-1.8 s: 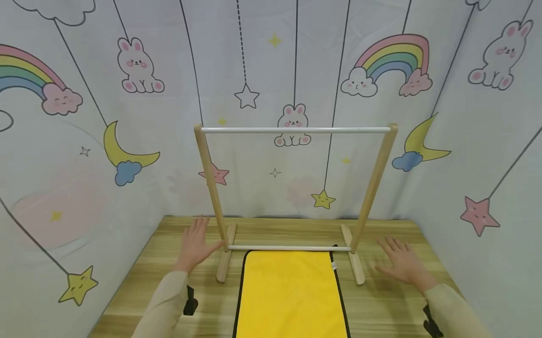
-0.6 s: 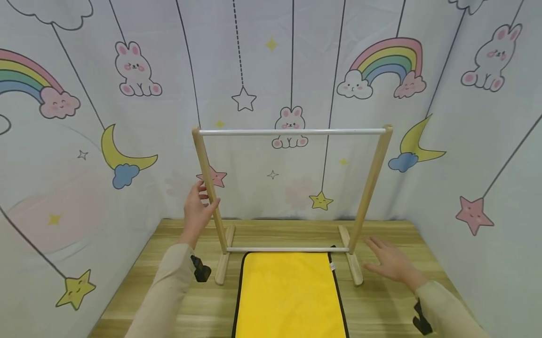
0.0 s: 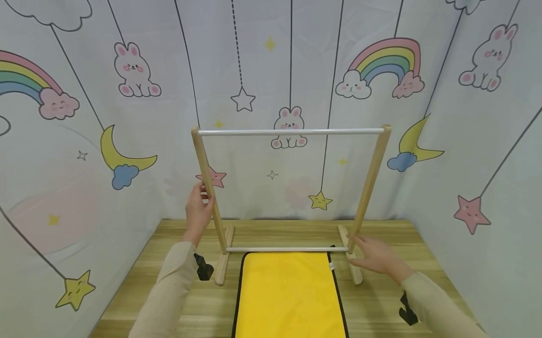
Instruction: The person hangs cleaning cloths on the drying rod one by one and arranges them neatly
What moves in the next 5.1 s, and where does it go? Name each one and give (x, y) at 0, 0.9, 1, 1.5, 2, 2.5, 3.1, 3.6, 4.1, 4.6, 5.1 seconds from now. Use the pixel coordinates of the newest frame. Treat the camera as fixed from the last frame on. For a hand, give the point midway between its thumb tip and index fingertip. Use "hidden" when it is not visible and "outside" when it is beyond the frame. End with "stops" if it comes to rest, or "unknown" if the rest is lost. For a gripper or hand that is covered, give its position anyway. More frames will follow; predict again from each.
yellow cleaning cloth with black trim: (289, 296) (289, 296) (289, 296) (289, 296) (289, 295) (288, 296) (289, 296) (290, 298) (291, 297) (294, 288) (297, 271)
right hand: (342, 246) (296, 258) (293, 260) (285, 262) (281, 275) (282, 275) (283, 270) (284, 268) (286, 265) (288, 252) (289, 240)

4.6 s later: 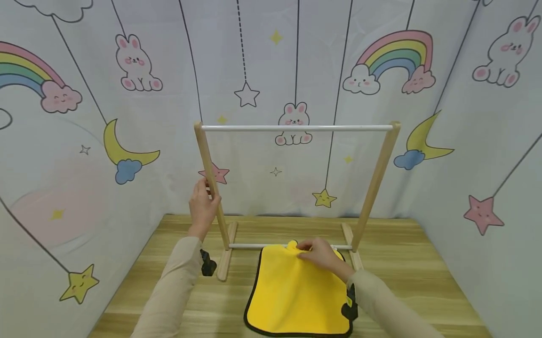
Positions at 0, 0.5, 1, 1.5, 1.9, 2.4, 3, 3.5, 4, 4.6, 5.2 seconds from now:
yellow cleaning cloth with black trim: (297, 286) (300, 270) (298, 254) (298, 243) (301, 223) (302, 206) (299, 183) (296, 165) (300, 134) (295, 153) (295, 155)
left hand: (210, 185) (211, 186) (211, 187) (211, 186) (210, 186) (210, 186) (211, 187) (211, 187) (211, 187) (210, 187) (239, 175)
right hand: (291, 250) (293, 238) (293, 231) (294, 220) (299, 199) (301, 178) (296, 151) (293, 122) (302, 96) (298, 132) (301, 129)

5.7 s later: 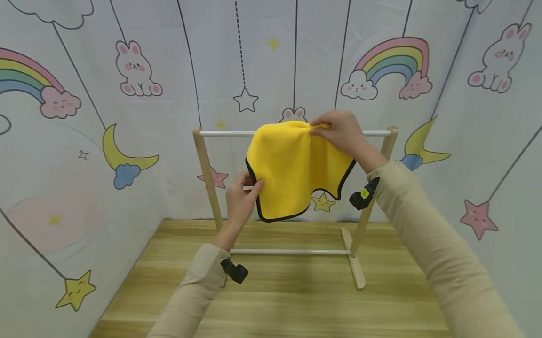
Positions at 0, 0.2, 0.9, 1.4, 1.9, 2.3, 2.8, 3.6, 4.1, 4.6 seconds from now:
yellow cleaning cloth with black trim: (296, 161) (293, 150) (294, 155) (292, 148) (293, 155) (294, 157) (294, 158) (301, 151) stops
left hand: (256, 177) (244, 156) (225, 140) (226, 135) (228, 154) (228, 175) (227, 173) (238, 164) (238, 169) (235, 169)
right hand: (305, 128) (309, 115) (331, 135) (329, 106) (339, 131) (349, 163) (345, 173) (357, 159) (360, 167) (356, 167)

